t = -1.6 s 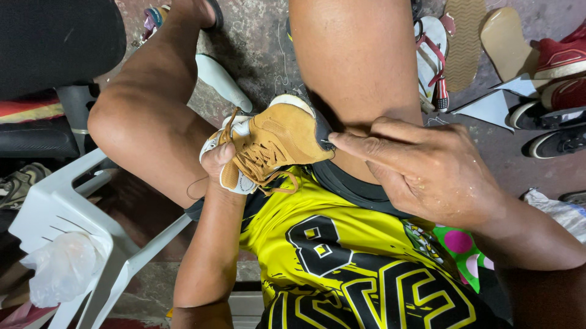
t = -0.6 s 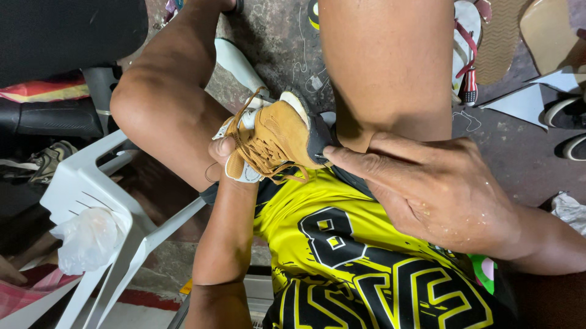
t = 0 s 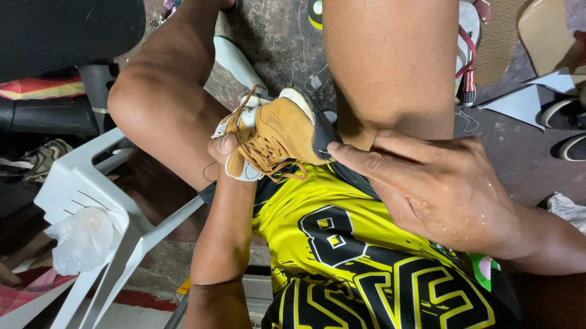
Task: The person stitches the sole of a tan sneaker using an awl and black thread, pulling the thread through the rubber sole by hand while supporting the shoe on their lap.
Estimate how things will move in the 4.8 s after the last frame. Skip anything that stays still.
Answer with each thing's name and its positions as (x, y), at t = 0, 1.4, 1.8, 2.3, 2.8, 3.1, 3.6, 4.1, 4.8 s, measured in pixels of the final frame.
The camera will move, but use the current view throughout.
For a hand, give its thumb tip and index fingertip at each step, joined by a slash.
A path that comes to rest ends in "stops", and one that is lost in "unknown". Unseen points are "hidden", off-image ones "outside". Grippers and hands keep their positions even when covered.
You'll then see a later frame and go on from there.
tan sneaker with white trim: (273, 136) (287, 130) (279, 126) (278, 123) (234, 143) (270, 120) (274, 128) (271, 126) (293, 116)
awl with golden handle: (330, 153) (368, 119) (386, 118) (414, 116) (444, 115) stops
black thread: (210, 171) (210, 171) (210, 171) (210, 171) (223, 172) (230, 172) (236, 173) (226, 173) (196, 173)
left hand: (228, 139)/(258, 102) (269, 156)/(267, 109) (270, 155)/(292, 114) (273, 127)/(293, 110) (193, 189)/(210, 199) (193, 199)/(207, 207) (173, 194)/(179, 196) (265, 159)/(258, 155) (287, 172)/(287, 159)
right hand: (373, 176)/(337, 146) (414, 163)/(379, 114) (408, 145)/(378, 113) (363, 132)/(364, 115) (277, 201)/(247, 164) (243, 176)/(257, 155) (288, 160)/(283, 159) (280, 169)/(274, 165) (282, 180)/(272, 172)

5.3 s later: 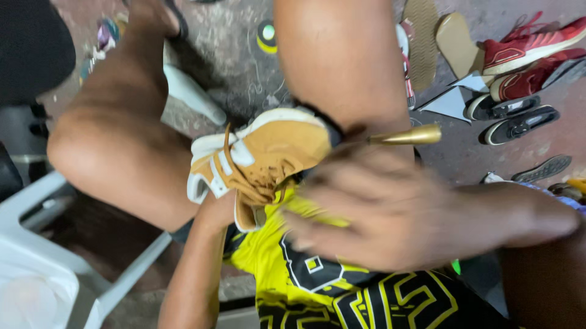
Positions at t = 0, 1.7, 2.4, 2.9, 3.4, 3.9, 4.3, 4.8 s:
tan sneaker with white trim: (259, 160) (304, 133) (255, 155) (254, 161) (256, 157) (251, 164) (245, 164) (245, 164)
awl with golden handle: (401, 137) hidden hidden (344, 144) (349, 141) (353, 138) (362, 146) (345, 184)
black thread: hidden hidden hidden hidden hidden (325, 153) (344, 152) (335, 175)
left hand: (264, 189)/(264, 164) (308, 167)/(315, 156) (263, 188)/(268, 159) (249, 180)/(256, 165) (245, 174)/(249, 159) (237, 193)/(243, 178) (244, 204)/(230, 188) (303, 155)/(297, 157)

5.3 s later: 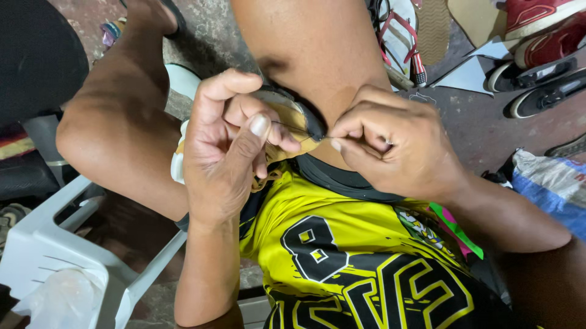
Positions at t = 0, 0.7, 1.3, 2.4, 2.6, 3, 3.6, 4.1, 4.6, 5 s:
tan sneaker with white trim: (275, 128) (275, 128) (275, 128) (244, 138) (243, 134) (237, 139) (229, 148) (249, 137) (237, 144) (248, 132)
awl with golden handle: (386, 141) (394, 107) (399, 85) (374, 113) (380, 96) (371, 106) (355, 116) (381, 121) (369, 116) (387, 95)
black thread: (320, 138) (315, 147) (332, 156) (212, 182) (198, 185) (195, 188) (193, 192) (162, 173) (199, 186) (189, 191)
left hand: (261, 118)/(252, 90) (342, 162)/(323, 79) (347, 161)/(288, 58) (233, 187)/(220, 189) (195, 186)/(194, 187) (231, 172)/(232, 162) (121, 218)/(127, 236) (236, 159)/(227, 167) (94, 232)/(115, 257) (143, 203)/(151, 193)
right hand: (337, 139)/(338, 135) (323, 150)/(328, 132) (408, 58)/(396, 54) (336, 132)/(345, 81) (339, 121)/(349, 68) (331, 124)/(343, 75) (320, 127)/(323, 87) (342, 125)/(352, 76) (333, 124)/(341, 79) (341, 112)/(361, 65)

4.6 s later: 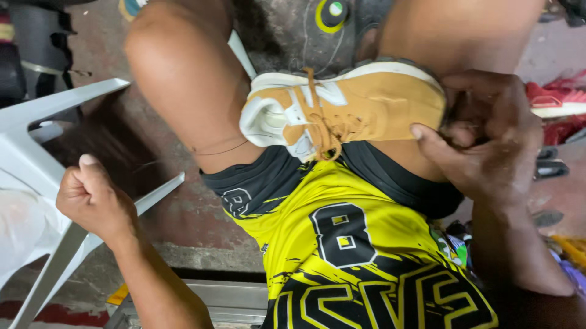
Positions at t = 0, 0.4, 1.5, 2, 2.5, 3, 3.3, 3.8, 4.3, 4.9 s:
tan sneaker with white trim: (341, 110) (343, 105) (345, 100) (318, 105) (320, 107) (322, 110) (322, 108) (322, 110) (321, 112) (324, 119)
awl with golden handle: (467, 128) (490, 115) (435, 130) (462, 142) (461, 143) (468, 132) (451, 139) (439, 147) (478, 129) (490, 117)
black thread: (218, 148) (230, 146) (215, 158) (405, 131) (411, 133) (421, 125) (415, 132) (409, 146) (364, 148) (276, 154)
left hand: (91, 157)/(104, 193) (182, 141)/(194, 134) (281, 123)/(282, 120) (280, 117)/(282, 116) (277, 116)/(276, 123) (279, 123)/(287, 102) (283, 124)/(286, 101) (285, 126)/(290, 113) (293, 131)/(294, 130) (279, 123)/(306, 94)
right hand: (419, 126)/(456, 86) (428, 117)/(476, 79) (395, 132)/(423, 86) (430, 172)/(453, 80) (441, 158)/(449, 140) (437, 143)/(448, 125) (428, 128)/(439, 127) (421, 159)/(421, 149) (458, 128)/(456, 143) (472, 115)/(462, 133)

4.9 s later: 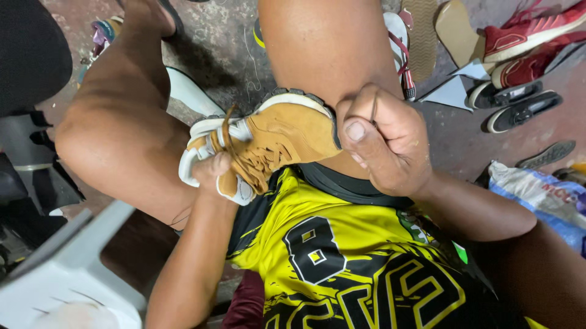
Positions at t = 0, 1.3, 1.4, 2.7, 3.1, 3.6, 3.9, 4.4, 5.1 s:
tan sneaker with white trim: (261, 144) (255, 145) (255, 145) (244, 146) (272, 132) (285, 126) (282, 137) (280, 143) (273, 139)
awl with golden handle: (374, 117) (445, 88) (430, 113) (350, 125) (375, 102) (407, 95) (400, 98) (431, 135) (359, 164)
black thread: (181, 218) (197, 196) (196, 197) (206, 207) (206, 207) (206, 207) (276, 180) (389, 137) (361, 139)
left hand: (221, 162)/(243, 124) (222, 159)/(234, 115) (221, 157)/(231, 114) (227, 159)/(238, 118) (246, 140)/(263, 102) (255, 141)/(274, 100) (249, 145)/(266, 123) (245, 169)/(251, 150) (242, 165)/(239, 169)
right hand: (352, 122)/(358, 136) (430, 75)/(418, 80) (397, 111)/(400, 98) (324, 131)/(331, 131) (347, 113)/(349, 112) (380, 109)/(384, 110) (381, 106)/(392, 104) (395, 146)/(418, 129) (321, 163)/(342, 151)

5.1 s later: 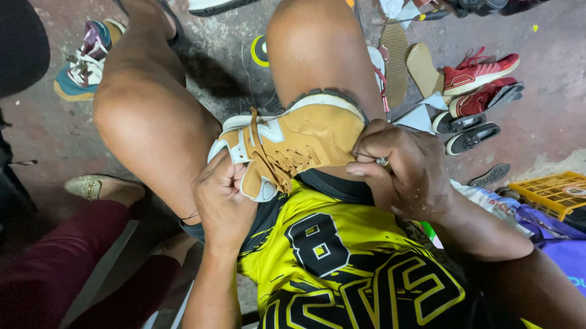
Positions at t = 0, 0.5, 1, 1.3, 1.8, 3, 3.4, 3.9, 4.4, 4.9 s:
tan sneaker with white trim: (286, 143) (291, 140) (289, 141) (285, 141) (283, 141) (264, 144) (264, 142) (260, 144) (258, 142) (262, 138)
awl with golden handle: (381, 162) (412, 100) (437, 113) (422, 143) (363, 153) (360, 142) (353, 141) stops
black thread: (353, 154) (364, 152) (369, 128) (179, 214) stops
left hand: (253, 168)/(249, 171) (246, 169)/(265, 130) (267, 145)/(282, 117) (264, 146)/(268, 113) (265, 150)/(266, 110) (269, 188)/(273, 154) (256, 188)/(274, 140) (264, 185)/(285, 138) (269, 179)/(288, 133) (263, 164)/(278, 124)
right hand: (344, 161)/(367, 149) (415, 104)/(401, 117) (432, 104)/(422, 106) (419, 136)/(402, 125) (386, 159)/(370, 142) (396, 166)/(370, 138) (396, 169)/(363, 138) (392, 170)/(361, 142) (372, 161)/(361, 147) (361, 146)/(369, 144)

